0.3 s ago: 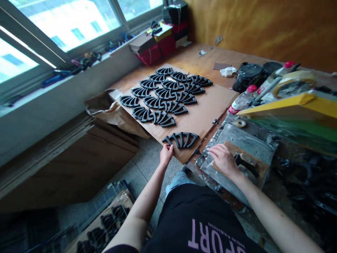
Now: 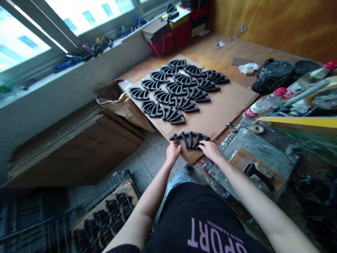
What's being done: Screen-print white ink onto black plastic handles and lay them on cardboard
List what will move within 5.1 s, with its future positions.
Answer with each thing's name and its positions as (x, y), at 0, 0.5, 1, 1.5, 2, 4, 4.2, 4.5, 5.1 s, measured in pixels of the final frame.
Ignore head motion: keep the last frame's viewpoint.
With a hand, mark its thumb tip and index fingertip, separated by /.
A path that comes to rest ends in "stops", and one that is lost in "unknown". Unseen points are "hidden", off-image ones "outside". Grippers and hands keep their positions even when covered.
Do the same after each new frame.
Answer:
yellow-edged screen printing frame: (311, 130) (311, 130) (311, 130) (311, 130) (311, 130) (267, 181) (266, 179) (266, 177) outside
small ink squeegee: hidden hidden hidden hidden outside (295, 160) (273, 181) (282, 186) outside
nested bunch of black handles: (190, 139) (189, 133) (189, 131) (189, 123) (231, 87) (255, 91) stops
left hand: (180, 146)/(177, 144) (184, 141)/(180, 135) (193, 140)/(194, 136) (194, 137)/(193, 130) (234, 97)/(231, 94) (237, 157)/(231, 144) unknown
right hand: (200, 145)/(199, 143) (200, 143)/(198, 139) (196, 142)/(194, 140) (200, 138)/(197, 131) (192, 147)/(194, 136) (295, 166)/(306, 156) (277, 184)/(267, 181) (276, 189)/(268, 187) outside

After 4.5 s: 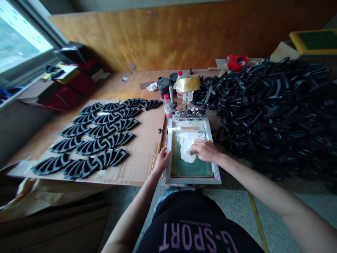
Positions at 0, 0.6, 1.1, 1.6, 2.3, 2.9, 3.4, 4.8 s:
yellow-edged screen printing frame: (192, 150) (196, 142) (198, 114) (198, 114) (198, 114) (198, 114) (193, 149) (196, 130)
small ink squeegee: (194, 150) (191, 102) stops
black plastic handle: hidden hidden (182, 156) (149, 150) stops
black plastic handle: hidden hidden hidden hidden (225, 138) (190, 153) hidden (191, 154)
left hand: (170, 151)/(168, 147) (156, 133)/(165, 134) (185, 155)/(189, 160) (152, 153)/(146, 154) (163, 156)/(162, 158) (157, 143)/(158, 143) (160, 141)/(166, 140) (144, 124)/(162, 126)
right hand: (196, 153)/(194, 155) (216, 116)/(215, 114) (187, 156)/(188, 156) (235, 137)/(230, 137) (229, 138)/(223, 133) (189, 151)/(185, 148) unknown

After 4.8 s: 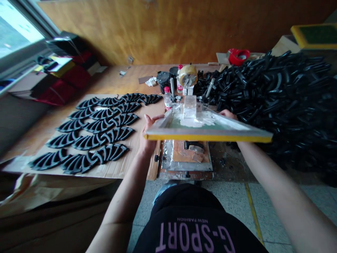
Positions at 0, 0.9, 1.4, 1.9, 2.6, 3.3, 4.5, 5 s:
yellow-edged screen printing frame: (197, 123) (201, 103) (201, 103) (193, 142) (191, 143) (200, 121) (209, 103) (209, 103)
small ink squeegee: (190, 107) (190, 107) (190, 107) (190, 107) (193, 143) (194, 92) stops
black plastic handle: (193, 145) hidden hidden (144, 148) stops
black plastic handle: hidden (218, 133) (192, 141) hidden hidden (193, 145) (139, 150) (138, 150)
black plastic handle: hidden hidden hidden hidden hidden hidden (252, 136) (197, 144)
right hand: (215, 116)/(215, 118) (221, 132)/(217, 131) (191, 144)/(192, 143) (215, 130)/(211, 129) (195, 147)/(194, 148) (214, 116)/(214, 117) (245, 138)/(247, 132) (205, 142)/(197, 140)

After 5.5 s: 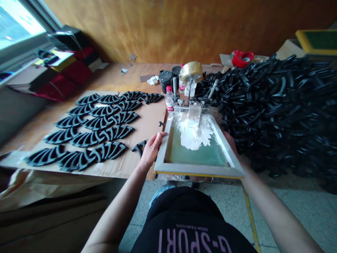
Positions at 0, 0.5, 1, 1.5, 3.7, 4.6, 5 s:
yellow-edged screen printing frame: (196, 141) (191, 144) (191, 145) (203, 119) (190, 145) (196, 142) (206, 110)
small ink squeegee: (194, 115) (191, 145) (192, 147) (193, 104) hidden (195, 97) (195, 97)
left hand: (161, 135)/(167, 134) (169, 148)/(166, 143) (169, 148)/(166, 143) (151, 110)/(163, 113) (169, 149)/(166, 143) (158, 132)/(166, 133) (160, 114)/(168, 116)
right hand: (214, 135)/(210, 131) (194, 144)/(191, 146) (191, 150)/(188, 150) (214, 125)/(215, 125) unknown

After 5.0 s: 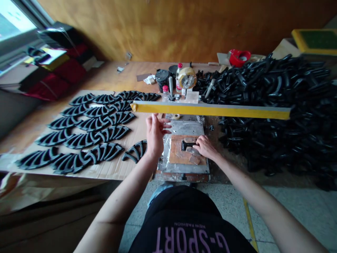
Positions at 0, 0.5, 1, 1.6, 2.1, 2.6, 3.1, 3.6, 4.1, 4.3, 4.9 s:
yellow-edged screen printing frame: (203, 110) (201, 111) (201, 111) (201, 111) (201, 111) (201, 111) (201, 111) (201, 111) (203, 111) (194, 135) (188, 146)
small ink squeegee: (192, 98) (192, 98) (192, 98) (192, 98) (192, 98) (192, 98) (192, 98) (192, 98) (192, 98) (192, 98) (189, 151)
black plastic handle: (144, 146) (144, 146) (144, 146) (147, 145) (144, 128) (154, 106) (152, 105) (154, 107) stops
black plastic handle: (139, 149) (139, 149) (139, 149) (141, 147) (137, 128) (149, 105) stops
black plastic handle: (134, 152) (134, 152) (134, 152) (135, 149) (131, 129) (144, 106) stops
black plastic handle: (129, 157) (129, 157) (129, 157) (129, 154) (123, 132) (139, 106) (137, 106) (140, 108) stops
black plastic handle: (190, 145) (130, 161) (124, 161) (125, 160) (119, 138) (136, 110) stops
black plastic handle: hidden (223, 139) (204, 141) (185, 144) (186, 144) (187, 147) (189, 151) (190, 154) (190, 146) hidden hidden
left hand: (155, 116)/(164, 117) (141, 156)/(145, 159) (134, 158)/(132, 162) (148, 153)/(141, 150) (140, 138)/(137, 133) (149, 113)/(149, 111) (148, 116)/(147, 108) (150, 133)/(150, 129) (148, 107)/(160, 108) (153, 126)/(161, 127) (166, 151)/(163, 144)
right hand: (195, 145)/(198, 144) (223, 139)/(218, 135) (205, 142)/(202, 135) (175, 152)/(174, 146) (141, 139)/(141, 135) (144, 111)/(148, 111) (143, 115)/(147, 112) (173, 134)/(171, 132) (194, 154)/(189, 149) (215, 134)/(211, 132) (193, 150)/(189, 154)

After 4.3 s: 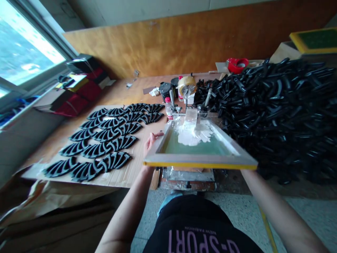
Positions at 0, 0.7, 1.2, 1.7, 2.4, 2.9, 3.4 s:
yellow-edged screen printing frame: (195, 142) (191, 152) (191, 152) (199, 116) (194, 115) (194, 115) (191, 150)
small ink squeegee: (191, 118) (190, 158) (191, 149) (190, 105) stops
black plastic handle: hidden hidden hidden (194, 153) (152, 153) (151, 155) (151, 155)
black plastic handle: hidden hidden hidden hidden (236, 150) (195, 155) hidden
left hand: (155, 135)/(163, 136) (170, 158)/(167, 151) (170, 157)/(166, 149) (146, 120)/(159, 121) (155, 159)/(155, 162) (149, 125)/(157, 125) (163, 151)/(166, 148)
right hand: (216, 140)/(213, 138) (195, 157)/(192, 160) (190, 152)/(187, 149) (203, 143)/(206, 143) (239, 152)/(236, 152) (193, 157)/(194, 153) (209, 140)/(209, 137)

